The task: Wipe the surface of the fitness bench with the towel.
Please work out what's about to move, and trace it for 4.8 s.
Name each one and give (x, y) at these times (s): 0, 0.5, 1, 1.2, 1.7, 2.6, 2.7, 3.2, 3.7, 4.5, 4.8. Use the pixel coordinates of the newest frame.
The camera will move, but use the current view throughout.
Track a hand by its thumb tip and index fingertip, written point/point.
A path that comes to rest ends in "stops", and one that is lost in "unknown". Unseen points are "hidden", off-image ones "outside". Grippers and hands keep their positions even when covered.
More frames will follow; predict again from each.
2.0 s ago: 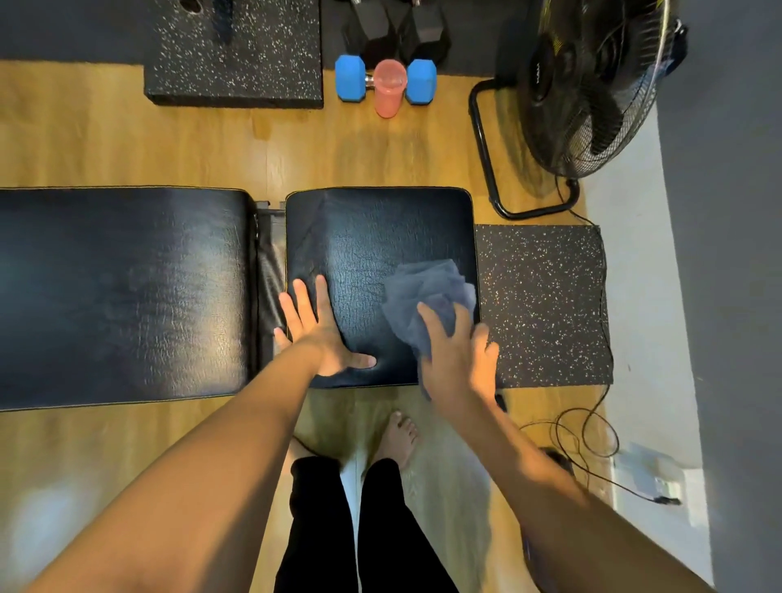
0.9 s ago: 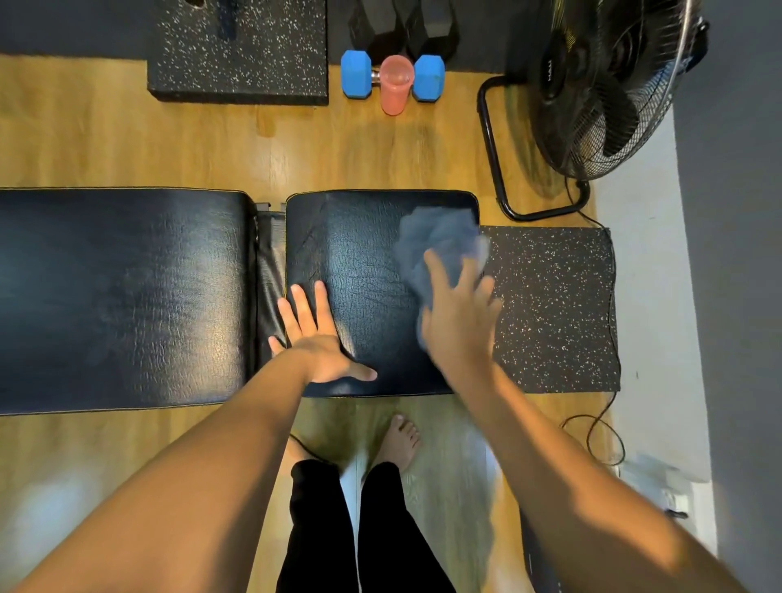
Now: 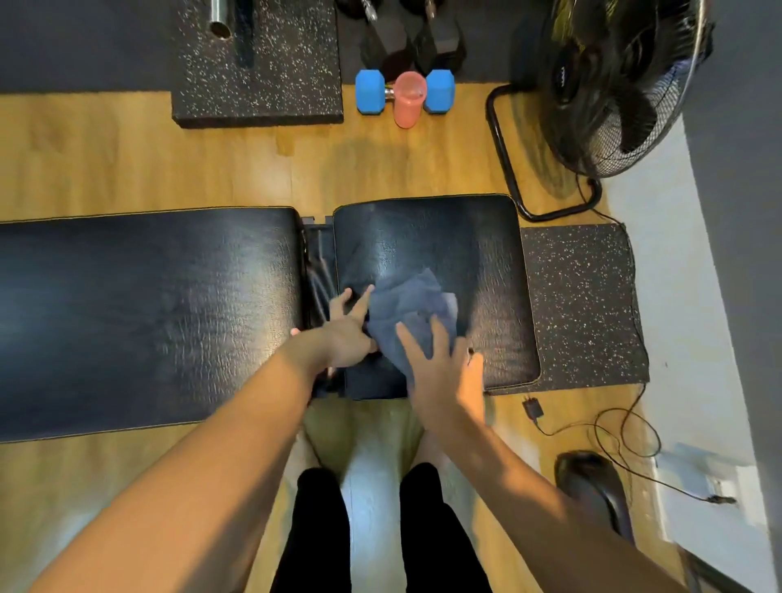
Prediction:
gray-blue towel: (411, 318) (494, 232) (340, 297) (441, 220) (367, 357) (430, 309) (480, 272) (410, 295) (228, 274) (197, 278) (197, 341)
left hand: (383, 345)/(370, 291) (290, 351)/(244, 275) (290, 349)/(244, 273) (290, 351)/(245, 273) (291, 351)/(246, 273) (293, 352)/(249, 272) (293, 351)/(250, 271) (282, 347)/(244, 272) (114, 383)/(86, 272) (108, 386)/(87, 278) (107, 388)/(88, 279)
right hand: (419, 386)/(407, 332) (470, 257)/(494, 224) (367, 350)/(337, 309) (441, 258)/(443, 215) (414, 395)/(371, 370) (440, 367)/(435, 317) (476, 314)/(483, 271) (396, 345)/(405, 296) (189, 314)/(188, 264) (185, 346)/(166, 295) (211, 411)/(175, 355)

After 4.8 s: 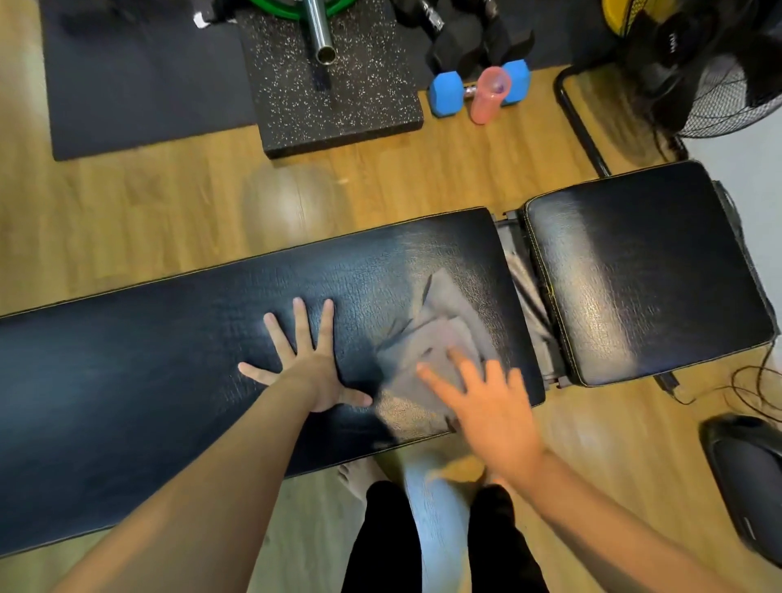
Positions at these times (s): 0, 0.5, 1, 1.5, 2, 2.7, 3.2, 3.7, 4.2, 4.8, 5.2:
gray-blue towel: (437, 348) (439, 296) (460, 258) (375, 379) (385, 270) (371, 293) (237, 363) (190, 369) (364, 341) (124, 367) (288, 268)
left hand: (377, 407)/(329, 303) (376, 404)/(328, 300) (330, 401)/(286, 318) (303, 400)/(253, 323) (300, 399)/(255, 325) (132, 475)/(77, 385) (125, 477)/(70, 385) (127, 479)/(78, 385) (128, 477)/(69, 387) (131, 475)/(91, 398) (131, 472)/(76, 386)
right hand: (467, 416)/(427, 365) (437, 358)/(411, 309) (464, 301)/(445, 253) (414, 436)/(367, 404) (369, 315)/(352, 270) (340, 324)/(341, 274) (268, 421)/(232, 380) (177, 430)/(156, 393) (353, 407)/(358, 351) (139, 433)/(95, 395) (280, 304)/(277, 254)

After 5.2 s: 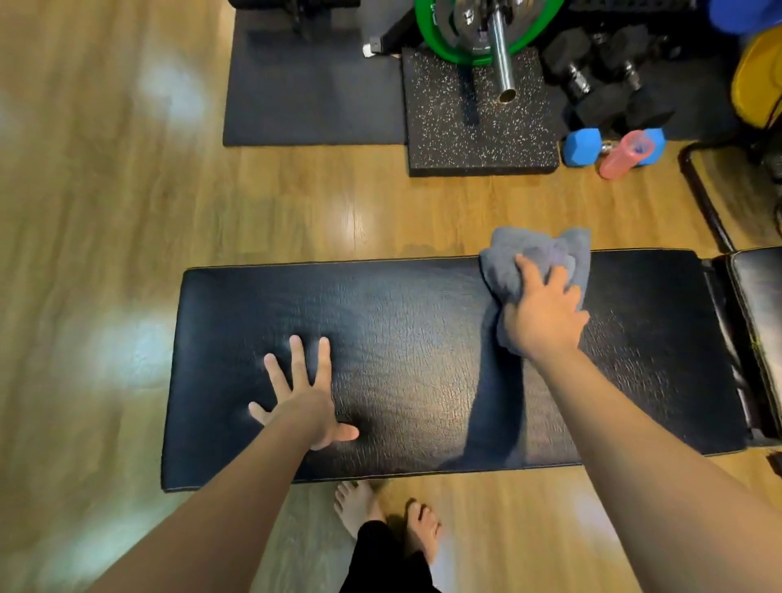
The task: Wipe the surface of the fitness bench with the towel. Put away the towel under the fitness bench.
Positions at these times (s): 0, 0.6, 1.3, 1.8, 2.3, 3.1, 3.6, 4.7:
gray-blue towel: (534, 271) (429, 318) (262, 405) (287, 346) (342, 315) (278, 312) (207, 334) (95, 382)
left hand: (358, 432)/(323, 341) (309, 391)/(287, 346) (169, 350)/(173, 343) (179, 360)/(182, 363) (176, 363)/(179, 365) (160, 337)/(172, 350) (184, 321)/(179, 335) (84, 370)/(107, 373)
right hand: (516, 303)/(523, 258) (443, 368)/(419, 325) (281, 484)/(250, 427) (246, 408)/(251, 350) (312, 344)/(332, 301) (230, 364)/(245, 310) (141, 369)/(200, 324) (77, 405)/(51, 419)

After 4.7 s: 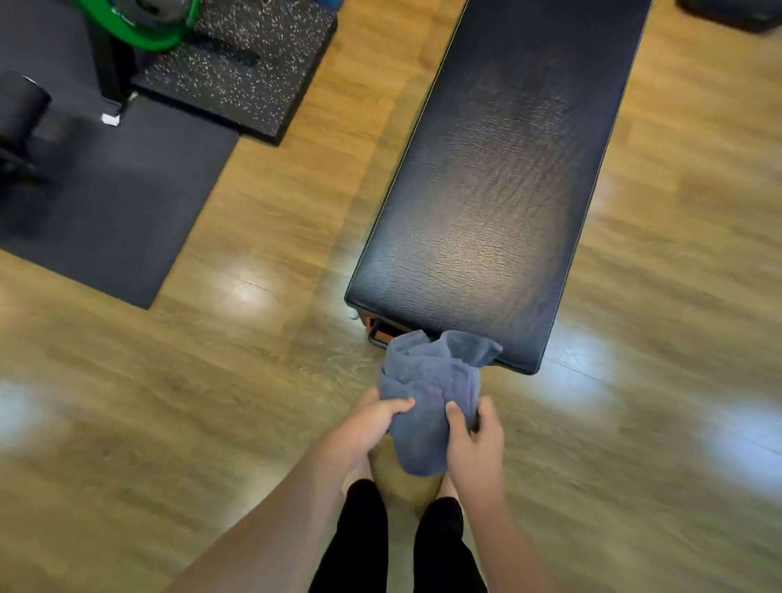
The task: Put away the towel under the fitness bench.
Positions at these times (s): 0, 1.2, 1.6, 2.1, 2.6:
gray-blue towel: (430, 394) (416, 386) (419, 383) (416, 379) (419, 376)
left hand: (412, 406)/(418, 393) (410, 348)/(386, 339) (434, 389)/(419, 346) (435, 365)/(415, 340) (430, 374)/(413, 338)
right hand: (451, 405)/(459, 424) (441, 352)/(439, 365) (443, 349)/(449, 356) (437, 361)/(437, 354) (435, 363)/(437, 352)

